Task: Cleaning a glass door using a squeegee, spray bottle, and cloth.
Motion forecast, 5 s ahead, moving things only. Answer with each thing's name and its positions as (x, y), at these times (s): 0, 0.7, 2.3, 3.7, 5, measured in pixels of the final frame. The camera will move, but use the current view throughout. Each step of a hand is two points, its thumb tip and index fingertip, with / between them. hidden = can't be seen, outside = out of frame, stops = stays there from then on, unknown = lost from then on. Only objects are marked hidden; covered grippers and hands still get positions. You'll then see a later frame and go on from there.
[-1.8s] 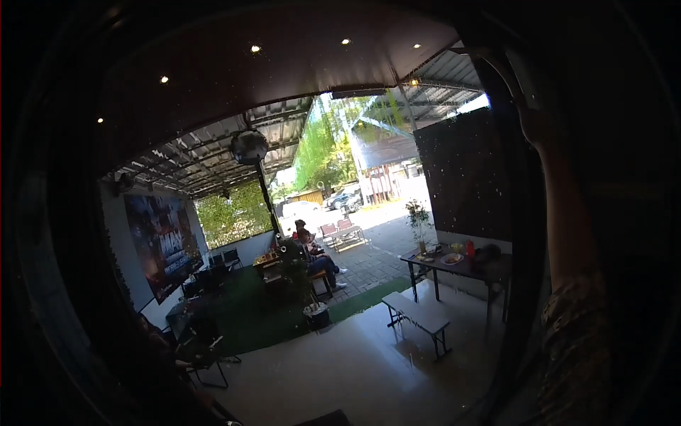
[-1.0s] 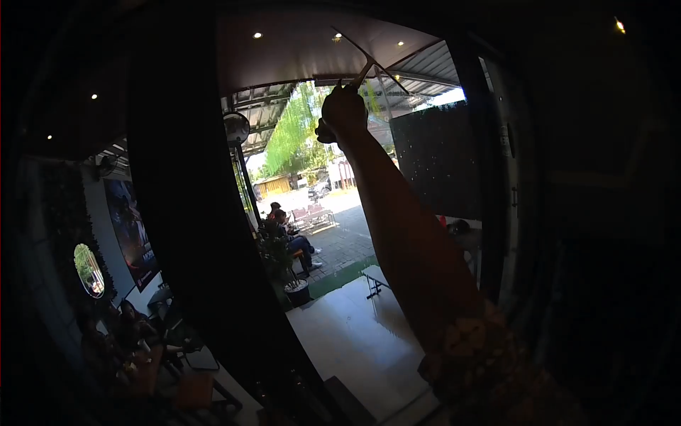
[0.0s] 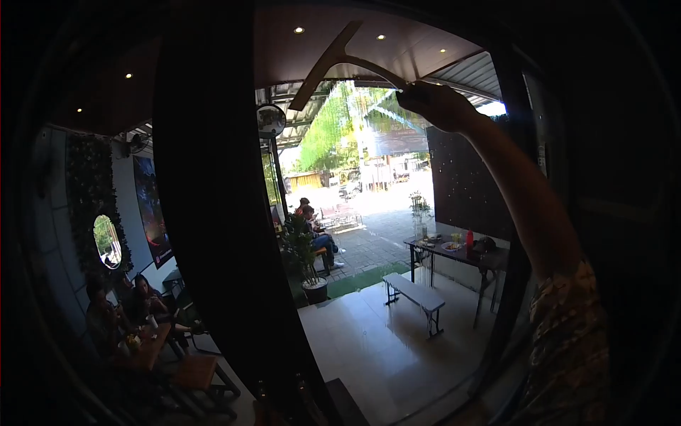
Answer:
yellow squeegee: (364, 64) (481, 70) (418, 141) (493, 146) (486, 177)
left hand: (277, 412)/(279, 409) (286, 421)/(278, 416) (311, 415)/(301, 409) outside/(264, 424) (369, 386)/(357, 380)
right hand: (403, 102)/(407, 97) (500, 98)/(498, 97) (391, 186)/(394, 191) (509, 173)/(510, 170) (474, 199)/(464, 206)

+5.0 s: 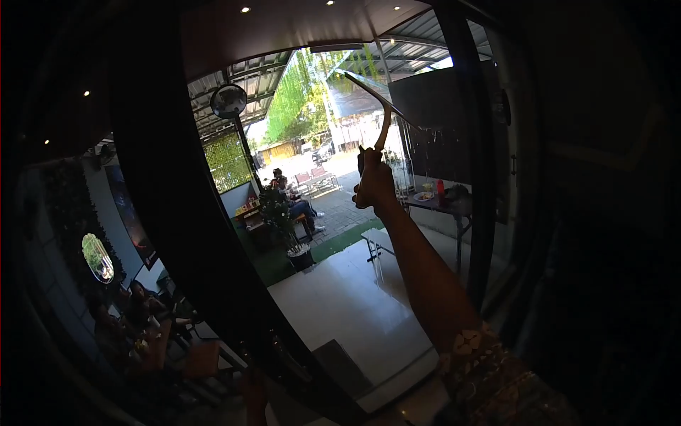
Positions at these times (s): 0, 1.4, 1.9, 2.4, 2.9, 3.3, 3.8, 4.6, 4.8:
yellow squeegee: (385, 122) (405, 117) (452, 112) (465, 148) (402, 150) (302, 129) (331, 163) (436, 164) (457, 162)
left hand: (260, 374)/(252, 366) (245, 382)/(239, 378) (236, 395)/(230, 389) (245, 385)/(238, 379) (270, 365)/(268, 362) (283, 356)/(280, 353) (279, 362)/(277, 359) (227, 398)/(219, 391) (206, 398)/(201, 392)
right hand: (362, 156)/(361, 166) (435, 135)/(447, 132) (468, 135)/(474, 138) (456, 179)/(459, 185) (354, 190)/(377, 175) (271, 164)/(280, 192) (353, 204)/(370, 202) (460, 179)/(468, 177) (470, 193)/(477, 192)

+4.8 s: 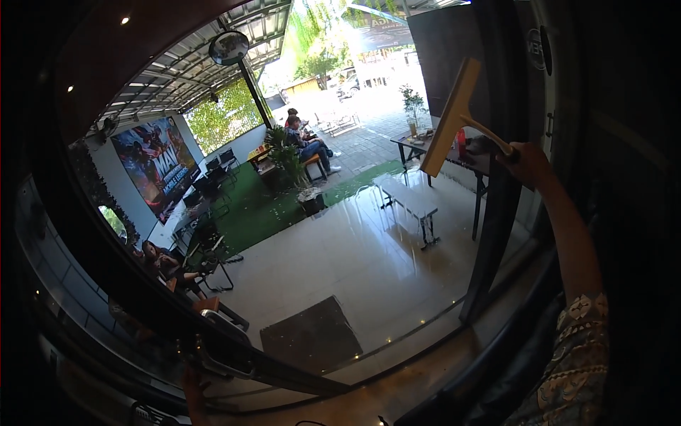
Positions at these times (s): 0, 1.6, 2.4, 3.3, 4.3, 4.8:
yellow squeegee: (480, 128) (440, 153) (414, 189) (442, 225) (490, 240) (432, 258)
left hand: (177, 365)/(176, 357) (341, 322)/(334, 317) (328, 331)/(323, 324) (203, 368)/(204, 363) (193, 368)/(191, 362) (218, 354)/(220, 350)
right hand: (491, 175)/(502, 174) (386, 199)/(394, 194) (433, 239)/(438, 239) (486, 224)/(489, 215) (464, 275)/(467, 275) (390, 274)/(391, 274)

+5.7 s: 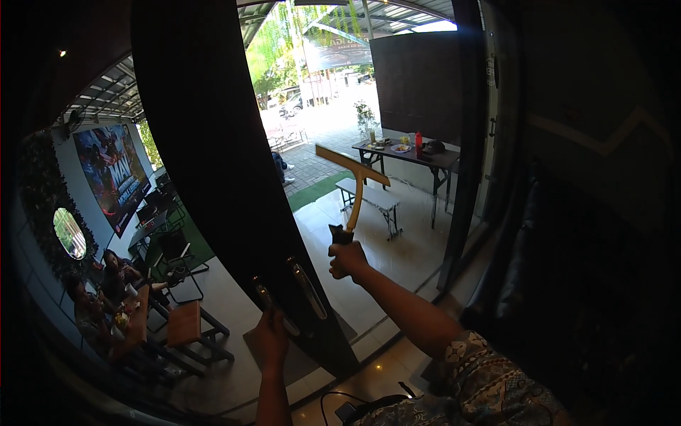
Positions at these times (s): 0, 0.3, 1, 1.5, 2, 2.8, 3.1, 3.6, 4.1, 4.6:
yellow squeegee: (358, 194) (346, 224) (411, 223) (452, 206) (467, 203) (446, 235) (411, 259) (358, 282) (356, 298) (386, 290)
left hand: (278, 313)/(272, 308) (277, 319)/(269, 315) (243, 352)/(238, 349) (214, 379)/(203, 374) (207, 378)/(195, 378) (225, 365)/(219, 364) (236, 353)/(233, 350) (263, 329)/(259, 329) (264, 330)/(258, 328) (242, 347)/(236, 341)
right hand: (329, 250)/(332, 256) (348, 270)/(354, 271) (447, 212)/(446, 205) (477, 193)/(476, 185) (479, 209)/(479, 205) (423, 269)/(422, 268) (382, 296)/(381, 297) (325, 325)/(325, 330) (357, 330)/(361, 329) (418, 277)/(417, 272)

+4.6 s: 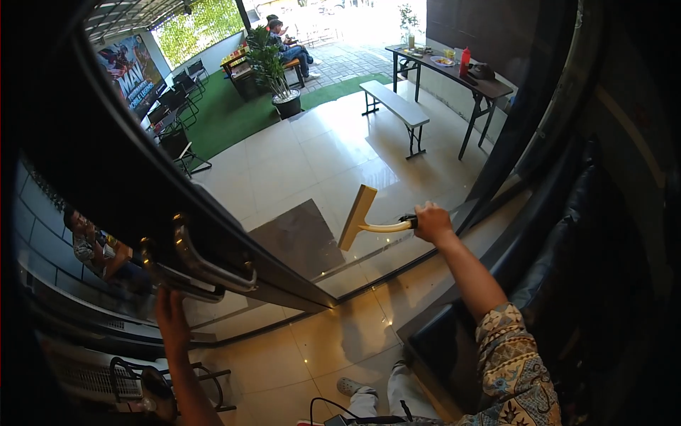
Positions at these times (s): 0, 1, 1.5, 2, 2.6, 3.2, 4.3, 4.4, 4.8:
yellow squeegee: (377, 228) (485, 192) (477, 207) (442, 225) (372, 246) (329, 258) (336, 237) (335, 230) (332, 222)
left hand: (172, 292)/(172, 281) (130, 331)/(123, 321) (138, 323)/(129, 315) (151, 310)/(146, 300) (180, 283)/(179, 280) (188, 277)/(187, 271) (237, 289)/(216, 282) (250, 278)/(234, 270) (256, 270)/(241, 259)
right hand: (420, 224)/(421, 217) (500, 202)/(502, 196) (465, 235)/(466, 231) (410, 256)/(406, 258) (329, 277)/(327, 279) (294, 296)/(294, 297) (329, 269)/(340, 267) (328, 266)/(341, 262) (339, 251)/(339, 250)

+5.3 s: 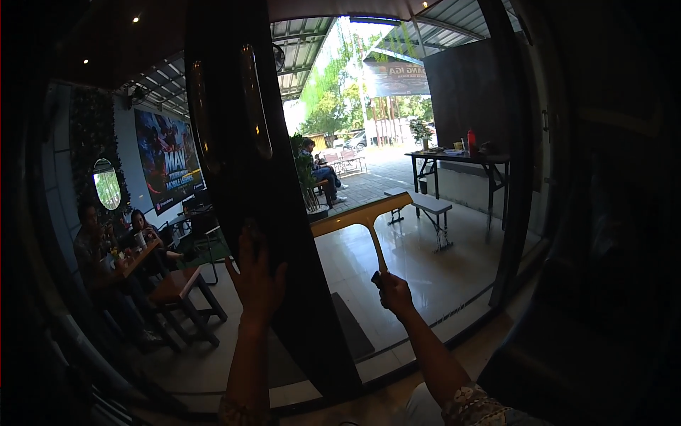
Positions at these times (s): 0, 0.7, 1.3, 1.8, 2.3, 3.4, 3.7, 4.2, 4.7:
yellow squeegee: (376, 240) (380, 236) (417, 224) (476, 210) (495, 213) (371, 125) (342, 93) (359, 100) (357, 104)
right hand: (383, 270)/(377, 284) (394, 269)/(395, 275) (443, 241)/(455, 242) (490, 231)/(497, 240) (496, 231)/(487, 253) (355, 128)/(324, 139) (325, 106)/(310, 134) (368, 136)/(379, 161) (386, 139)/(402, 152)

